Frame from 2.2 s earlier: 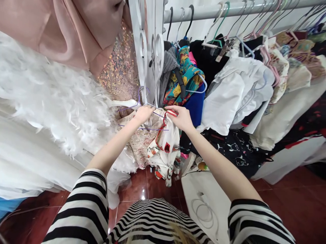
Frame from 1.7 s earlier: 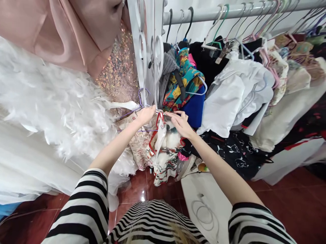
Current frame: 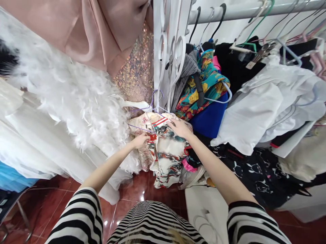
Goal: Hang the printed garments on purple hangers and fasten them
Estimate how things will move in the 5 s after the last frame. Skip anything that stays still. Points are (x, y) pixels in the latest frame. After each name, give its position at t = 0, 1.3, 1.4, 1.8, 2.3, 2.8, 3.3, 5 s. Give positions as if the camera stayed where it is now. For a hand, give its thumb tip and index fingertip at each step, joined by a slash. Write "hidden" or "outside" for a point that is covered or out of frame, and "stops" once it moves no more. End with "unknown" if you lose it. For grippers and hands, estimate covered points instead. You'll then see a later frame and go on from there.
cream floral dress with red trim: (168, 150) (165, 149) (166, 149) (164, 149) (163, 150) (161, 151) (157, 150) (155, 143)
right hand: (167, 122)/(165, 124) (176, 116)/(169, 114) (176, 115)/(169, 114) (177, 115)/(168, 113) (178, 119)/(169, 113) (172, 116)/(170, 117) (168, 119)/(165, 122) (161, 110)/(159, 110)

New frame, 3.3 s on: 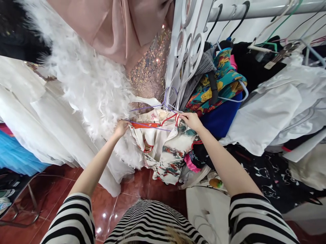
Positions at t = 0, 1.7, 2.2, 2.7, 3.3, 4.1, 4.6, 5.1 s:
cream floral dress with red trim: (164, 145) (162, 138) (160, 137) (164, 140) (167, 141) (165, 141) (166, 140) (166, 138)
purple wire hanger: (163, 112) (160, 104) (159, 105) (162, 106) (166, 105) (169, 101) (172, 100) (172, 100)
right hand: (178, 116)/(174, 119) (171, 107)/(169, 107) (172, 107)/(168, 107) (173, 109)/(170, 107) (173, 109)/(169, 106) (174, 106)/(173, 108) (175, 113)/(176, 110) (191, 117)/(189, 121)

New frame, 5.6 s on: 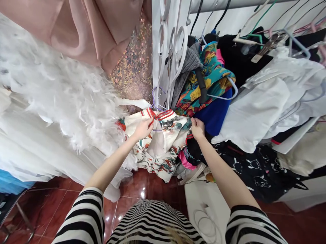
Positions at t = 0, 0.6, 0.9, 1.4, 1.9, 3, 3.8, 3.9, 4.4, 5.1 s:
left hand: (151, 125)/(152, 127) (153, 115)/(155, 118) (155, 120)/(155, 122) (153, 130)/(158, 123) (154, 127)/(155, 119) (155, 139)/(156, 139) (159, 149)/(158, 145) (160, 147)/(158, 147) (158, 149)/(158, 151) (159, 156)/(160, 157)
right hand: (189, 116)/(189, 124) (163, 132)/(166, 130) (164, 129)/(163, 131) (153, 120)/(157, 124) (154, 114)/(156, 112) (158, 110)/(158, 107) (158, 110)/(158, 107) (158, 110)/(158, 107) (163, 124)/(163, 122) (158, 159)/(155, 158)

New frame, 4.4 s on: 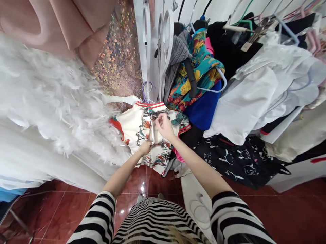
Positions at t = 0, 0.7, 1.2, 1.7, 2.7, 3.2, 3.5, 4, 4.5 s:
left hand: (152, 146)/(152, 148) (153, 154)/(154, 154) (150, 168)/(152, 168) (155, 172)/(157, 173) (154, 172)/(151, 179) (154, 182)/(156, 177) (157, 178)/(155, 179) (154, 177)/(155, 175) (154, 180)/(154, 174)
right hand: (155, 121)/(154, 119) (152, 156)/(149, 155) (149, 156)/(151, 158) (150, 156)/(154, 158) (154, 178)/(151, 171) (154, 170)/(153, 170) (154, 167)/(154, 163) (155, 179)/(151, 173) (151, 180)/(152, 177)

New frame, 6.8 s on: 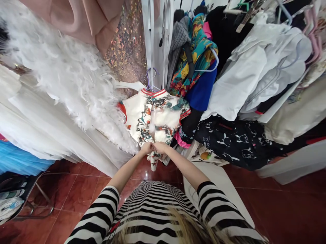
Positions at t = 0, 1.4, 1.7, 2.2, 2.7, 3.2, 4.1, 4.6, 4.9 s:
cream floral dress with red trim: (154, 122) (154, 126) (154, 125) (155, 124) (155, 122) (154, 119) (152, 118) stops
left hand: (154, 151)/(153, 151) (157, 158)/(154, 157) (156, 154)/(153, 154) (157, 155)/(154, 156) (157, 156)/(155, 155) (156, 140)/(155, 138) (156, 145)/(149, 145) (155, 134)/(153, 134) (155, 133)/(154, 134)
right hand: (157, 152)/(154, 150) (159, 152)/(156, 151) (157, 153)/(154, 152) (160, 148)/(156, 149) (163, 138)/(157, 137) (158, 138)/(155, 138) (159, 129)/(153, 128) (157, 132)/(153, 129) (157, 133)/(153, 131)

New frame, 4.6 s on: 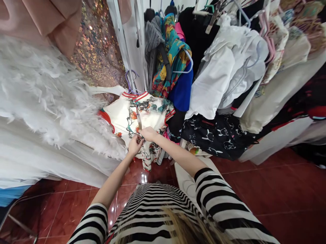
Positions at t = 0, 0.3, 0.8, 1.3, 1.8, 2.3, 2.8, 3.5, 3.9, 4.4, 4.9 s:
left hand: (142, 140)/(141, 140) (143, 139)/(142, 139) (143, 140)/(142, 142) (144, 141)/(141, 145) (142, 143)/(139, 147) (141, 144)/(137, 148) (140, 143)/(136, 146) (138, 129)/(137, 129) (139, 128)/(137, 130) stops
right hand: (144, 138)/(140, 135) (144, 139)/(141, 137) (147, 141)/(141, 138) (146, 140)/(139, 136) (146, 136)/(140, 131) (145, 128)/(139, 126) (144, 125)/(139, 122) (141, 128)/(137, 126) (142, 125)/(136, 122) (141, 115)/(136, 113) (138, 108)/(133, 106)

